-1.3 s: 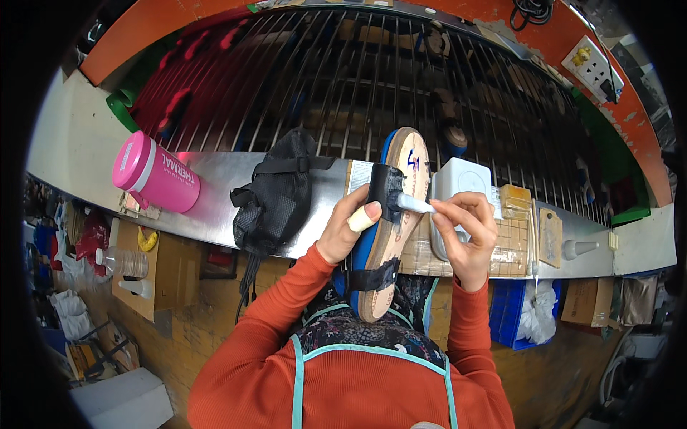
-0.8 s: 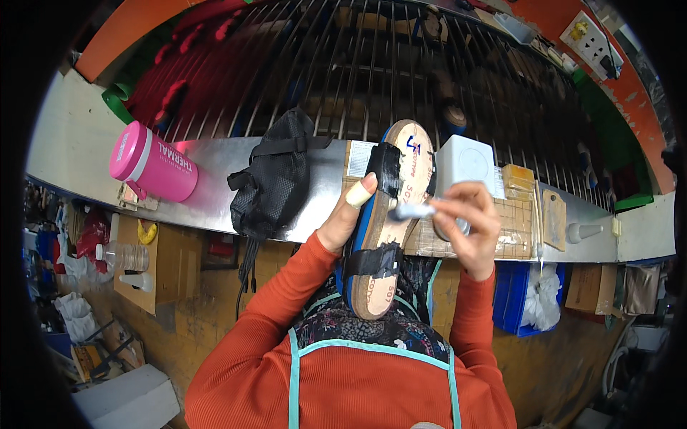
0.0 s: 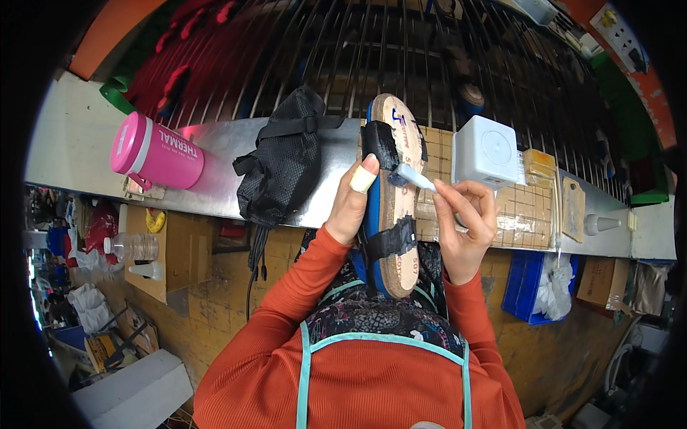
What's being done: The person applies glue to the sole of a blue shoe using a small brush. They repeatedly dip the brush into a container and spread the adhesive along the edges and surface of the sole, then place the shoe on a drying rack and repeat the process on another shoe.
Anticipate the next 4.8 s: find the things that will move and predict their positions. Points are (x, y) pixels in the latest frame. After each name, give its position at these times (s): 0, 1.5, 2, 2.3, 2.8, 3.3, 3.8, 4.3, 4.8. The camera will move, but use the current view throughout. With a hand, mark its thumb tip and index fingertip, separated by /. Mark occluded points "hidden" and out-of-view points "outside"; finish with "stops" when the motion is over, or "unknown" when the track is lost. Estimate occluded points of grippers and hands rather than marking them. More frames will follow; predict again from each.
black-strapped sandal on blue last: (391, 197) (391, 180) (397, 178) (384, 174) (381, 175) (383, 174) (386, 185) (383, 204) (386, 258)
small white glue brush: (432, 187) (434, 243) (451, 215) (437, 238) (434, 234) (433, 229) (438, 235) (411, 228) (380, 232)
left hand: (366, 155)/(398, 153) (371, 133)/(389, 144) (378, 125)/(405, 136) (359, 117)/(394, 120) (361, 128)/(374, 145) (362, 124)/(379, 138) (374, 115)/(408, 134) (383, 156)/(424, 169) (386, 219)/(428, 256)
right hand: (434, 201)/(438, 183) (440, 244)/(441, 231) (449, 226)/(451, 211) (439, 241)/(439, 228) (435, 244)/(437, 230) (433, 239)/(437, 224) (439, 243)/(438, 231) (425, 229)/(412, 219) (394, 233)/(376, 227)

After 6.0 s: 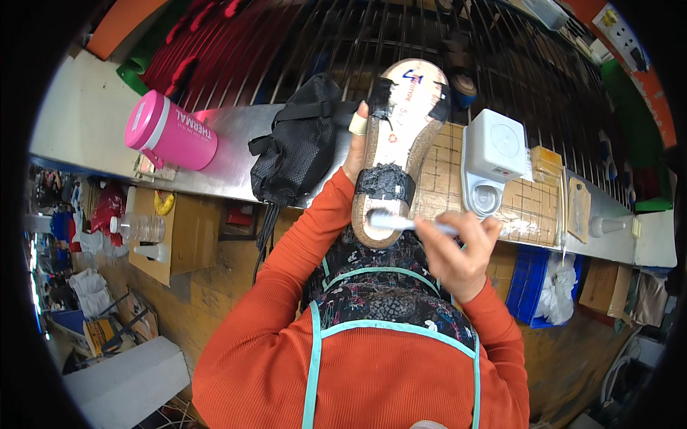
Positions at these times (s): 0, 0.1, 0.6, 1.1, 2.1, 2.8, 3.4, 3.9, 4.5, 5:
black-strapped sandal on blue last: (396, 150) (397, 144) (406, 143) (370, 65) (335, 52) (325, 48) stops
black-strapped sandal on blue last: (460, 77) (460, 77) (460, 77) (460, 77) (453, 75) (443, 176) (322, 135) (283, 137) (418, 181) (424, 179)
small white glue brush: (416, 225) (417, 238) (468, 143) (542, 176) hidden (534, 166) (504, 214) (499, 216) (507, 198) (476, 166)
left hand: (353, 99)/(416, 104) (354, 99)/(415, 101) (365, 104)/(414, 104) (340, 64)/(373, 60) (305, 70)/(306, 94) (434, 195)/(461, 161) (334, 200)/(298, 85) (335, 176)/(272, 117) (425, 168)/(420, 145) (433, 186)/(432, 164)
right hand: (428, 230)/(420, 215) (423, 238)/(416, 224) (473, 153)/(475, 134) (539, 182)/(543, 171) (442, 82)/(457, 77) (508, 218)/(511, 181) (504, 217)/(505, 217) (502, 217)/(502, 220) (505, 205)/(508, 202) (476, 177)/(481, 159)

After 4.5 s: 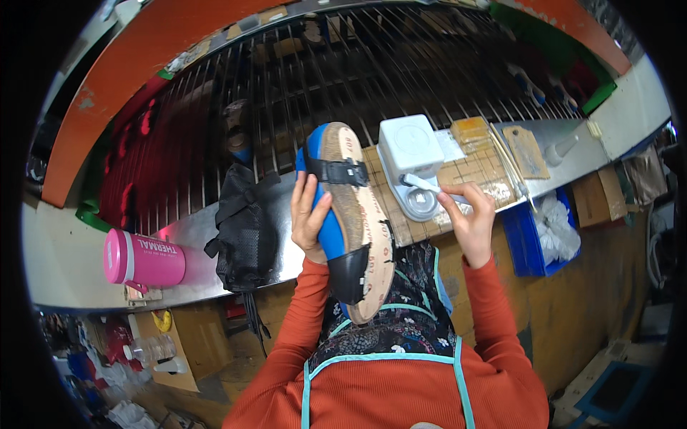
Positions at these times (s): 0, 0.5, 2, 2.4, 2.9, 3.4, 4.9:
black-strapped sandal on blue last: (348, 220) (347, 217) hidden (352, 223) (348, 223) (343, 218) (323, 203)
small white glue brush: (438, 190) (386, 183) (395, 176) (398, 174) (397, 168) (393, 188) (389, 219)
left hand: (347, 206)/(327, 193) (360, 219)/(343, 205) unknown
right hand: (439, 197)/(441, 193) (391, 192)/(387, 174) (404, 183)/(395, 167) (408, 180)/(398, 165) (406, 173)/(396, 161) (403, 195)/(396, 182) (396, 225)/(389, 210)

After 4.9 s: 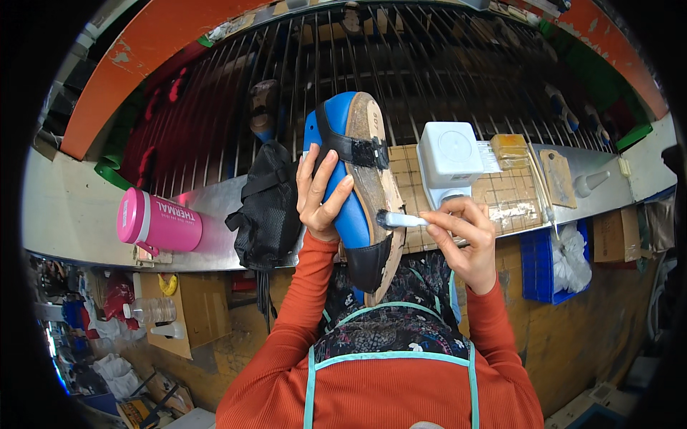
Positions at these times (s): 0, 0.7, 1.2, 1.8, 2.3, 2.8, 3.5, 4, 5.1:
black-strapped sandal on blue last: (360, 195) (363, 192) (361, 184) (360, 180) (370, 153) (393, 120) (383, 119) stops
small white glue brush: (423, 222) (428, 188) (423, 230) (424, 225) (478, 230) (557, 200) stops
left hand: (356, 185)/(353, 177) (357, 178)/(346, 170) (354, 171)/(347, 156) (353, 166)/(345, 148) (361, 145)/(349, 121) (394, 119)/(375, 108) (375, 112)/(361, 100) stops
right hand: (428, 229)/(424, 213) (433, 196)/(431, 182) (424, 235)/(422, 222) (423, 233)/(422, 217) (461, 237)/(458, 225) (565, 197)/(559, 188) (563, 200)/(555, 196) stops

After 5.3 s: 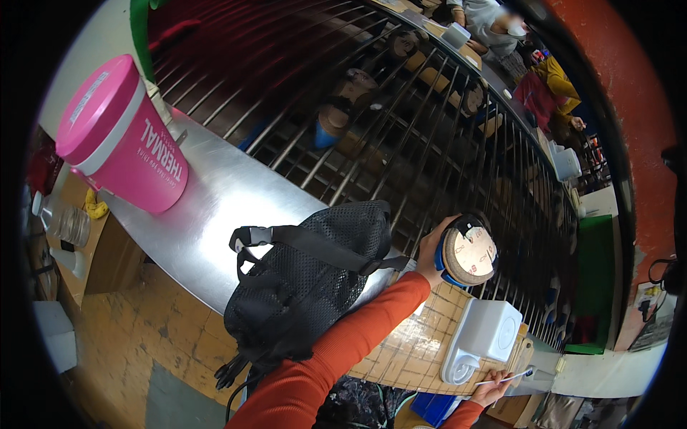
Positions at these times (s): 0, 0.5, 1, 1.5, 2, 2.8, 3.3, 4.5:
black-strapped sandal on blue last: (466, 251) (462, 286) (423, 358) (433, 352) (428, 333) (426, 320) (441, 321) (431, 364)
small white glue brush: (508, 378) (499, 391) (465, 376) (461, 386) (452, 410) (468, 390) (471, 393) (486, 378)
left hand: (466, 243)/(462, 217) (468, 274)/(482, 246) (441, 360)/(441, 298) (441, 339)/(456, 307) (428, 312)/(449, 293) (415, 301)/(450, 289) (431, 305)/(457, 282) (402, 416)/(432, 376)
right hand: (512, 379)/(511, 372) (490, 397)/(492, 387) (465, 382)/(468, 379) (463, 390)/(463, 386) (447, 414)/(459, 405) (463, 396)/(478, 390) (465, 396)/(479, 390) (480, 383)/(490, 373)

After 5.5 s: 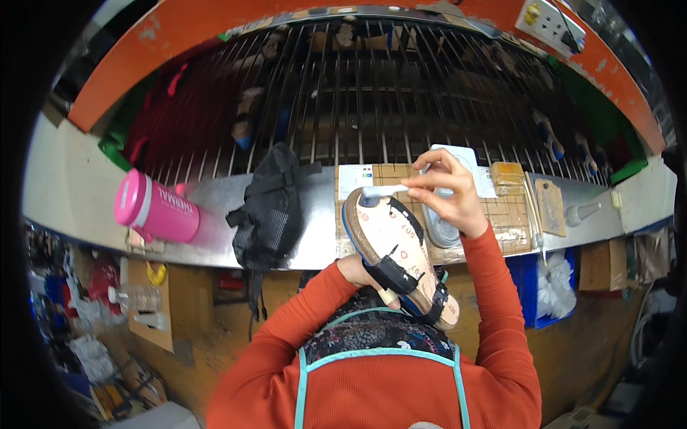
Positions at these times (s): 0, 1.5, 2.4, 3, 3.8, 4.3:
black-strapped sandal on blue last: (397, 257) (336, 229) (333, 235) (384, 226) (385, 230) (387, 234)
small white glue brush: (403, 189) (468, 237) (467, 244) (425, 223) (423, 202) (427, 218)
left hand: (403, 298)/(423, 242) (291, 197)/(365, 204) (289, 196)/(360, 207) (357, 210)/(388, 202) (373, 228)/(381, 211) (373, 216)/(386, 210)
right hand: (409, 198)/(406, 185) (475, 242)/(477, 240) (471, 247)/(467, 247) (426, 233)/(429, 216) (425, 212)/(426, 198) (430, 226)/(430, 214)

